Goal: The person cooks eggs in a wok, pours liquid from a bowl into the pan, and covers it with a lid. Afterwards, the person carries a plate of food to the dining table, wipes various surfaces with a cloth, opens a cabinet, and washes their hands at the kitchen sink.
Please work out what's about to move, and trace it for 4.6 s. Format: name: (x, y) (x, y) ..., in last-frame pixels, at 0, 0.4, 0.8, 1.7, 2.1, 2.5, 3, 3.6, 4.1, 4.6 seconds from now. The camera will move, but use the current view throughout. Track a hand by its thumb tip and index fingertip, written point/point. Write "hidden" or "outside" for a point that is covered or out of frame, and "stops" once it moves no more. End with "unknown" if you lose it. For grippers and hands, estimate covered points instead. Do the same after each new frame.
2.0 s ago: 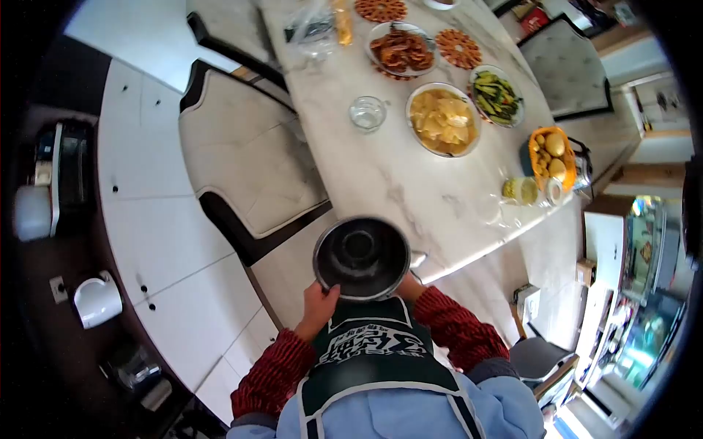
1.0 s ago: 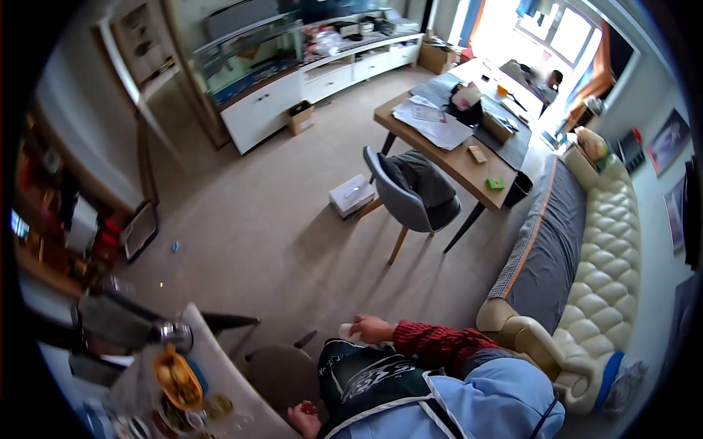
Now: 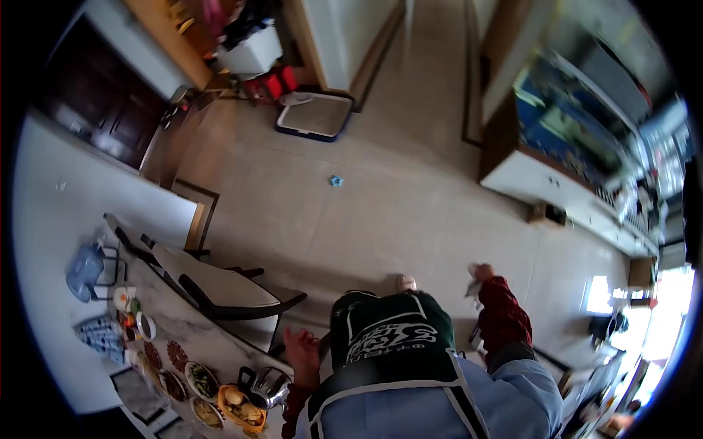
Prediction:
white dishcloth with dark trim: (473, 288) (375, 181) (322, 142) (231, 114) (230, 110) (199, 109) (146, 136) (100, 161) (100, 152) (101, 143)
pale grey slippers: (294, 99) (294, 99) (294, 99) (294, 99) (302, 99) (267, 112) (193, 153) (163, 205) (163, 205) hidden
long white zip tie: hidden hidden hidden hidden hidden hidden (190, 119) (190, 119) (193, 122) (142, 131)
left hand: (292, 332)/(287, 325) (230, 257)/(226, 262) (193, 148)/(193, 148) (230, 111)/(237, 116) (230, 108)/(236, 111) (197, 108)/(201, 110) (143, 140)/(148, 140) (97, 159)/(94, 162) (99, 156)/(96, 158) (98, 150)/(97, 151)
right hand: (473, 278)/(474, 271) (367, 168)/(365, 166) (316, 131)/(320, 137) (324, 112)/(326, 109) (308, 106)/(310, 104) (262, 110)/(265, 109) (172, 143)/(172, 144) (187, 117)/(188, 117) (189, 129)/(190, 130) (144, 130)/(144, 131)

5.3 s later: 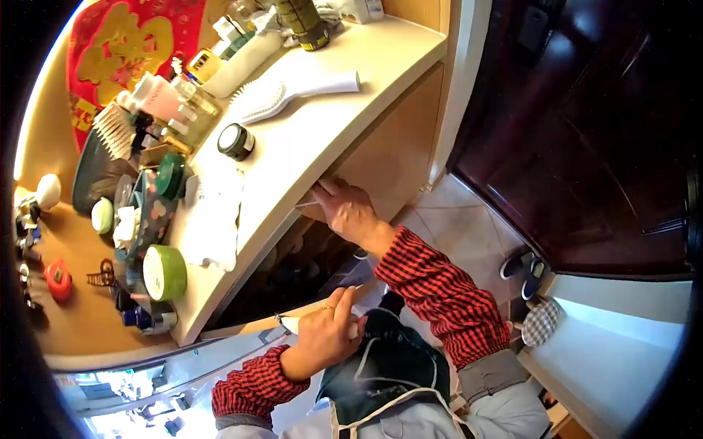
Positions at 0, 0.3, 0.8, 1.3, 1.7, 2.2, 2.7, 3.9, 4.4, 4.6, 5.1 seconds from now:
white dishcloth with dark trim: (294, 325) (301, 307) (394, 282) (377, 280) (369, 271) (387, 201) (377, 214) (374, 258) (379, 249) (376, 244) (379, 226)
long white zip tie: (308, 204) (398, 253) (525, 318) (403, 178) (388, 184) (413, 189) (376, 179) (415, 237) (381, 223) (373, 209) (371, 188)
wooden cabinet door with wire rack: (390, 148) (457, 191) (496, 194) stops
translucent plastic bag: hidden hidden (368, 148) (368, 148) (368, 148) (368, 148) (368, 148) (368, 148) (368, 148) (390, 132) (389, 142)
left hand: (359, 320)/(351, 292) (366, 317)/(366, 297) (403, 284)/(403, 274) (383, 282)/(384, 272) (374, 273)/(376, 264) (378, 176)/(387, 180) (367, 190)/(367, 190) (383, 253)/(383, 251) (378, 237)/(378, 237) (367, 231)/(366, 228) (363, 215)/(359, 213)
right hand: (328, 202)/(313, 186) (485, 255)/(481, 244) (507, 286)/(499, 279) (399, 178)/(399, 175) (382, 178)/(383, 175) (410, 188)/(409, 187) (376, 183)/(374, 181) (426, 252)/(429, 249) (375, 191)/(375, 179) (363, 152)/(362, 142) (387, 167)/(387, 164)

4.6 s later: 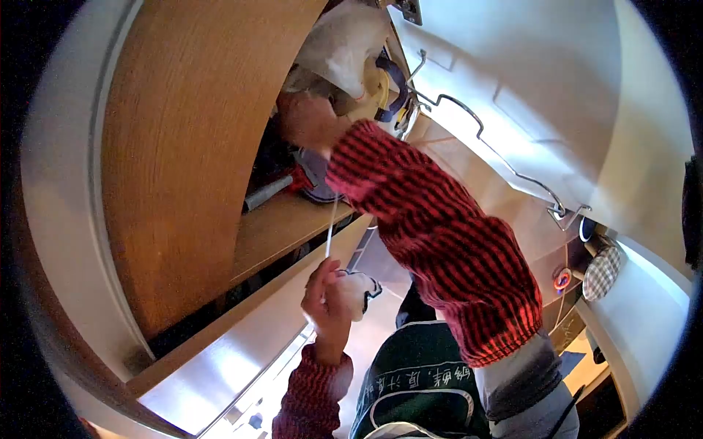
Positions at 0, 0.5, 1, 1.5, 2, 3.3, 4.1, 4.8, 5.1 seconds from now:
white dishcloth with dark trim: (356, 293) (335, 302) (329, 319) (335, 308) (345, 284) (301, 162) (304, 425) outside outside
long white zip tie: (331, 230) (291, 225) (289, 235) (302, 222) (311, 202) hidden hidden hidden hidden
wooden cabinet door: (231, 351) (231, 351) (231, 351) (231, 351) (231, 351) (231, 351) (281, 290) hidden hidden
wooden cabinet door with wire rack: (533, 104) (533, 104) (533, 104) (533, 104) (533, 104) (488, 114) (128, 436) hidden hidden
translucent plastic bag: (335, 55) (342, 71) (345, 76) (343, 79) (341, 77) (321, 97) hidden hidden hidden
lavender hairbrush: (51, 195) (51, 195) (51, 195) (51, 195) (51, 195) (51, 195) (50, 261) hidden (76, 303)
left hand: (332, 277)/(332, 263) (289, 300)/(291, 275) (287, 318)/(289, 293) (303, 300)/(307, 279) (312, 267)/(316, 245) (273, 148)/(285, 151) (289, 419)/(290, 394) (205, 432)/(198, 417) (211, 427)/(208, 416)
right hand: (286, 115)/(280, 97) (346, 120)/(345, 115) (357, 113)/(354, 109) (360, 114)/(358, 110) (358, 115)/(355, 112) (595, 303)/(611, 278) unknown

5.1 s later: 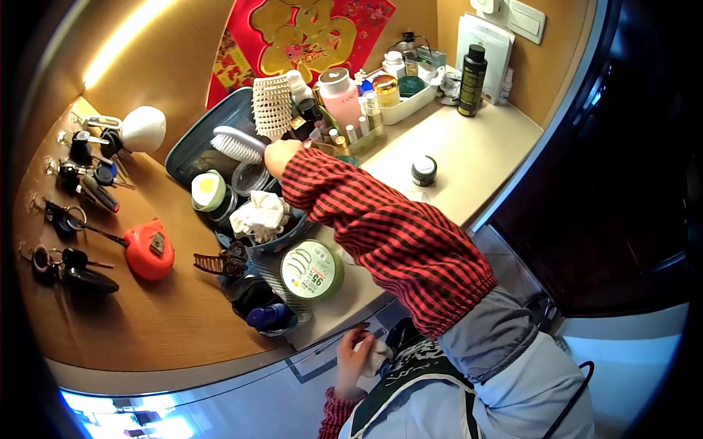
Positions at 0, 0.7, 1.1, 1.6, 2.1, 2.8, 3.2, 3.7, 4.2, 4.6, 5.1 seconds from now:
white dishcloth with dark trim: (377, 356) (373, 343) (375, 341) (378, 338) (378, 336) (377, 336) (380, 336) (377, 338) (376, 339) (375, 341) (422, 333)
small dark jar with white label: (423, 170) (416, 163) (403, 125) (334, 184) (294, 268) stops
dark green round jar: (341, 179) (341, 179) (341, 179) (341, 179) (341, 179) (414, 62) (407, 70) stops
light grey lens cloth with blue print: (384, 231) (384, 231) (384, 231) (384, 231) (384, 231) (384, 231) (384, 231) (358, 202) (327, 175) (273, 211) hidden
left hand: (371, 337)/(367, 327) (371, 324)/(372, 323) (370, 321)/(373, 320) (368, 318)/(374, 322) (369, 318)/(376, 323) (368, 316)/(375, 323) (368, 316)/(374, 325) (371, 319)/(376, 315) (372, 319)/(376, 316) (371, 321)/(377, 314) (428, 308)/(431, 299)
right hand: (274, 162)/(276, 161) (418, 175)/(414, 156) (401, 137)/(402, 117) (337, 202)/(325, 170) (333, 202)/(330, 158) (396, 72)/(429, 49) (401, 98)/(404, 95) (369, 179)/(371, 170) (332, 178)/(325, 169) (288, 227)/(288, 224) (430, 265)/(430, 251)

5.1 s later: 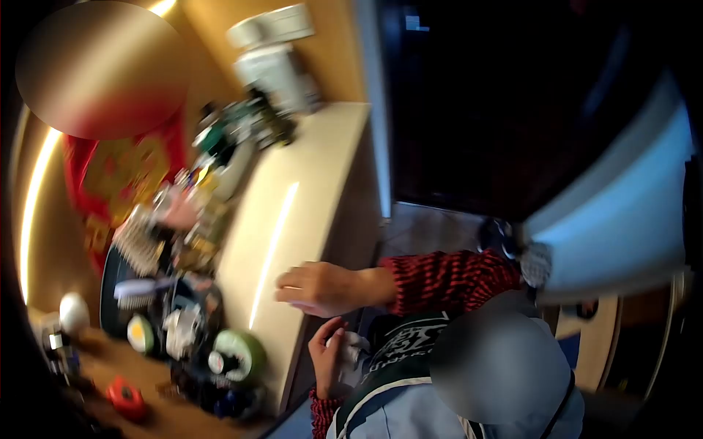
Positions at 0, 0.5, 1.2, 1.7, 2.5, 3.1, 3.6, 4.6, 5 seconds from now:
white dishcloth with dark trim: (353, 353) (505, 301) (597, 304) (632, 338) (640, 360) (643, 360) (649, 350) hidden hidden
left hand: (341, 331)/(341, 321) (534, 287)/(532, 285) (612, 302)/(611, 301) (641, 338)/(639, 338) (645, 364)/(643, 365) (647, 365)/(646, 366) (654, 355)/(652, 355) unknown
right hand: (295, 307)/(285, 298) (539, 346)/(538, 343) (601, 407)/(599, 409) (582, 438)/(578, 438) (584, 421)/(579, 420) (599, 415)/(596, 413) (596, 422)/(595, 421) unknown

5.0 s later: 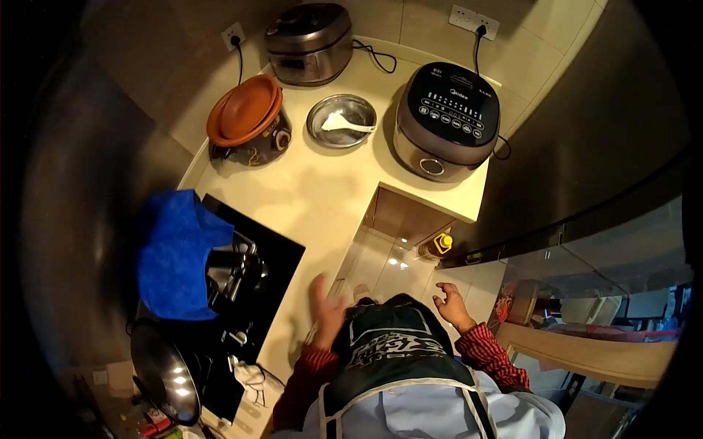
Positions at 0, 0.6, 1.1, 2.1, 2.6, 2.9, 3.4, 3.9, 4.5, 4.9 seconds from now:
white dishcloth with dark trim: (253, 381) (253, 381) (253, 381) (241, 372) (310, 273) (299, 196) (293, 159) (324, 96) (390, 97) (308, 97)
black rice cooker lid: (453, 105) (453, 105) (482, 50) (478, 69) (455, 118) (457, 113) stops
shiny steel bowl: (341, 121) (341, 121) (341, 121) (341, 121) (341, 121) (341, 121) (341, 121) (350, 180) (356, 191) (359, 206)
white rice paddle: (345, 123) (345, 123) (345, 123) (345, 123) (345, 123) (345, 123) (344, 124) (356, 180) (361, 192) (367, 205)
left hand: (343, 294)/(325, 277) (435, 172)/(392, 139) (391, 204)/(369, 182) (257, 361)/(255, 372) (283, 278)/(286, 275) (274, 202)/(279, 205) (306, 163)/(298, 150) (330, 103)/(335, 93) (408, 105)/(415, 102) (317, 112)/(313, 104)
right hand: (436, 298)/(438, 285) (492, 188)/(496, 173) (534, 66)/(541, 55) (508, 100)/(536, 82) (448, 171)/(458, 127) (441, 167)/(461, 124) (353, 137)/(349, 143) (384, 202)/(386, 188) (385, 216)/(385, 205) (398, 222)/(395, 210)

